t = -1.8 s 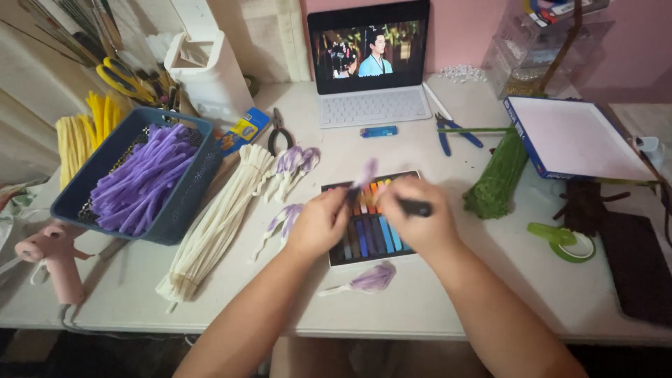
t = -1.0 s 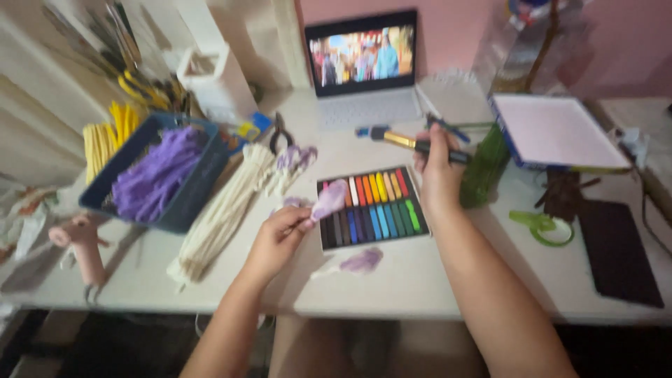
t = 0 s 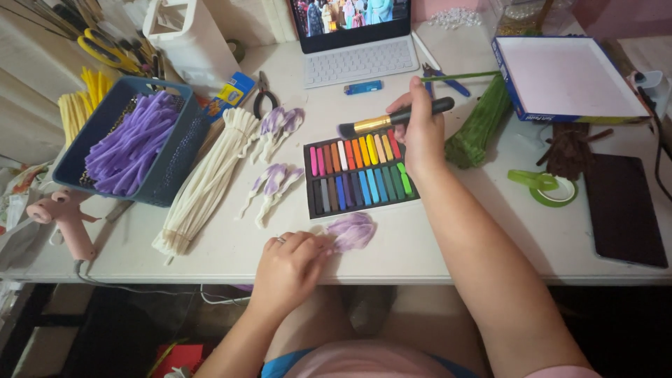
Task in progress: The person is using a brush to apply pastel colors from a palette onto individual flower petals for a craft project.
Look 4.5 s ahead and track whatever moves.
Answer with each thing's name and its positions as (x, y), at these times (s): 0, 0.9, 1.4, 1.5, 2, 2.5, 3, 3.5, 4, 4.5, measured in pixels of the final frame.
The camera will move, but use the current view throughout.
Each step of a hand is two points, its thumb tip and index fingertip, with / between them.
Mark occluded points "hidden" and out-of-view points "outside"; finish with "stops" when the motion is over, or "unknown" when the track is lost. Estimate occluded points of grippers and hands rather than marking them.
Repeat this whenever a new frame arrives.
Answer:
black makeup brush with gold ferrule: (395, 118) (378, 99) (384, 98) (384, 98) (386, 100) (400, 102) (388, 106) (370, 141) (355, 155) (360, 155)
purple and white pipe-cleaner petal: (261, 180) (261, 180) (259, 183) (260, 183) (230, 167) (295, 105) (320, 120) (326, 123) (332, 125) (336, 130)
left hand: (326, 252)/(325, 244) (263, 207)/(262, 201) (262, 209)/(261, 207) (261, 204)/(258, 201) (247, 189)/(242, 193) (304, 134)/(306, 131) (312, 145)/(317, 137) (309, 144)/(314, 153) (315, 148)/(318, 157) (316, 152)/(323, 157)
right hand: (416, 82)/(392, 113) (373, 103)/(376, 92) (378, 96)/(381, 90) (378, 96)/(380, 91) (387, 93)/(384, 96) (393, 92)/(400, 97) (379, 100)/(383, 96) (361, 121)/(363, 133) (341, 141)/(347, 149) (344, 139)/(354, 158)

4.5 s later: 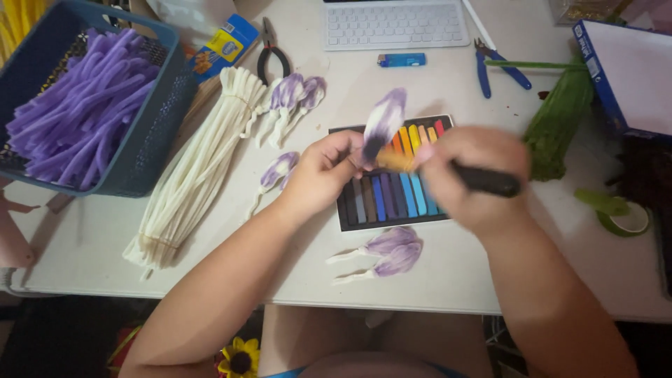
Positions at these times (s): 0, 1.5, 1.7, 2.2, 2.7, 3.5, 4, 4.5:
black makeup brush with gold ferrule: (441, 169) (450, 157) (456, 150) (462, 146) (455, 147) (444, 156) (450, 154) (464, 146)
purple and white pipe-cleaner petal: (385, 120) (396, 137) (397, 138) (395, 137) (393, 138) (384, 128) stops
right hand: (423, 146)/(426, 171) (433, 131)/(440, 156) (444, 121)/(448, 152) (454, 115)/(461, 150) (445, 120)/(447, 149) (433, 129)/(432, 160) (436, 131)/(427, 150) (457, 116)/(451, 139)

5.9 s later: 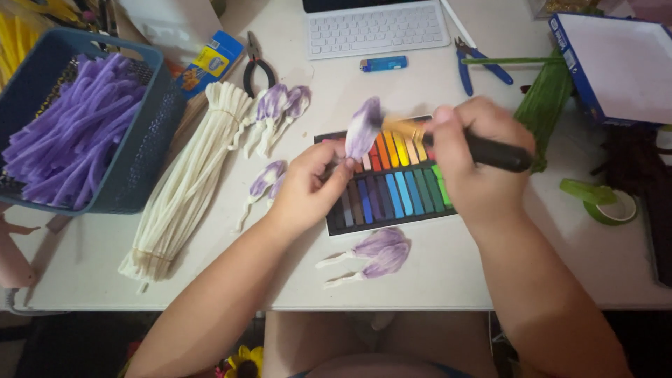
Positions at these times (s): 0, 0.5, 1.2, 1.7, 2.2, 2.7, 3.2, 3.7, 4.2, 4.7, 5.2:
black makeup brush with gold ferrule: (449, 140) (429, 160) (419, 170) (421, 167) (424, 165) (443, 142) (445, 141) (438, 146) (462, 123) (446, 132) (436, 140)
purple and white pipe-cleaner petal: (363, 128) (359, 123) (352, 121) (356, 123) (358, 124) (366, 134) (361, 140) (350, 142) (349, 143) (362, 148) (363, 153)
left hand: (349, 163)/(357, 162) (346, 160)/(352, 163) (348, 157)/(356, 157) (348, 161)/(356, 160) (347, 161)/(357, 162) (355, 167)/(359, 171) (354, 173)/(350, 172) (353, 171)/(361, 143) (341, 178)/(349, 134) (356, 193)/(362, 140) (362, 198)/(360, 143)
right hand: (445, 110)/(432, 128) (426, 138)/(411, 150) (399, 145)/(412, 172) (402, 139)/(411, 169) (407, 135)/(414, 166) (434, 114)/(432, 141) (437, 112)/(434, 137) (431, 116)/(421, 135) (434, 119)/(446, 109) (413, 124)/(424, 127) (399, 137)/(408, 138)

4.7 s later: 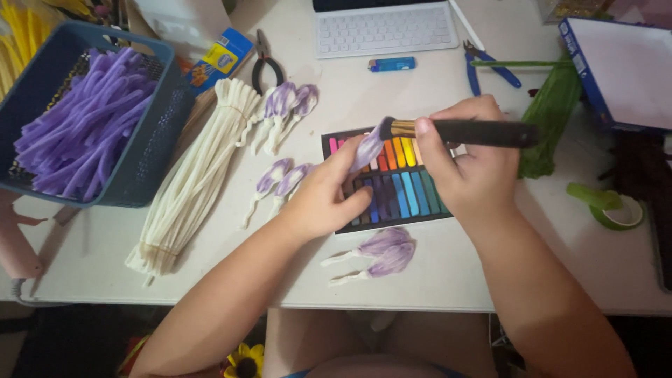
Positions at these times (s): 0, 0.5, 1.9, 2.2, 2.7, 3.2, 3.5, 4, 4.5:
black makeup brush with gold ferrule: (457, 131) (446, 138) (429, 163) (436, 154) (431, 159) (424, 160) (429, 155) (447, 150) (430, 160)
right hand: (424, 122)/(435, 125) (409, 134)/(419, 136) (411, 140)/(411, 160) (427, 131)/(412, 142) (421, 140)/(407, 152) (405, 138)/(408, 154) (413, 131)/(416, 149) (435, 126)/(427, 138) (414, 137)/(411, 153)

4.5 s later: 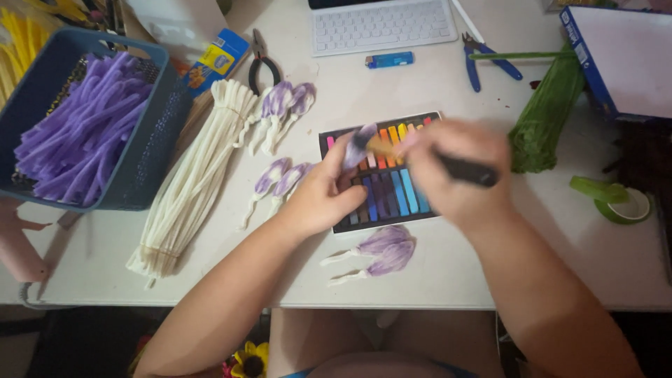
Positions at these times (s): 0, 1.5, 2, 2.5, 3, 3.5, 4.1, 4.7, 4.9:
black makeup brush with gold ferrule: (424, 159) (429, 161) (430, 164) (436, 163) (428, 165) (426, 166) (436, 154) (433, 157) (436, 152)
left hand: (362, 191)/(361, 136) (347, 166)/(367, 140) (343, 161)/(362, 134) (342, 159)/(359, 130) (341, 163)/(356, 132) (338, 160)/(357, 128) (340, 161)/(359, 132) (345, 164)/(363, 134) (345, 163)/(362, 135)
right hand: (408, 136)/(405, 152) (411, 137)/(411, 161) (416, 135)/(411, 165) (420, 132)/(411, 157) (415, 133)/(409, 161) (409, 138)/(408, 166) (421, 118)/(414, 144) (415, 130)/(419, 154) (423, 123)/(420, 148)

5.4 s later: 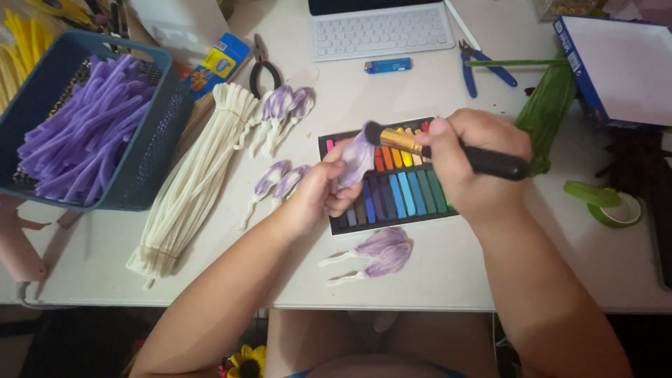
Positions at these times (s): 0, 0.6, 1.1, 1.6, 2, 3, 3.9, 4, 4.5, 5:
black makeup brush with gold ferrule: (445, 150) (435, 166) (430, 171) (430, 167) (420, 172) (410, 179) (436, 161) (441, 155) (441, 154) (436, 151)
left hand: (344, 165)/(362, 137) (345, 166)/(363, 137) (345, 166)/(362, 137) (347, 166)/(371, 142) (351, 160)/(371, 140) (343, 167)/(366, 145) (337, 158)/(364, 138) (335, 154)/(364, 135) (338, 159)/(363, 136) (346, 171)/(362, 140)
right hand: (436, 117)/(429, 146) (422, 140)/(415, 164) (415, 144)/(408, 166) (419, 139)/(410, 153) (399, 151)/(397, 158) (387, 153)/(395, 178) (427, 128)/(420, 151) (425, 127)/(418, 151) (428, 129)/(420, 145) (418, 124)/(423, 146)

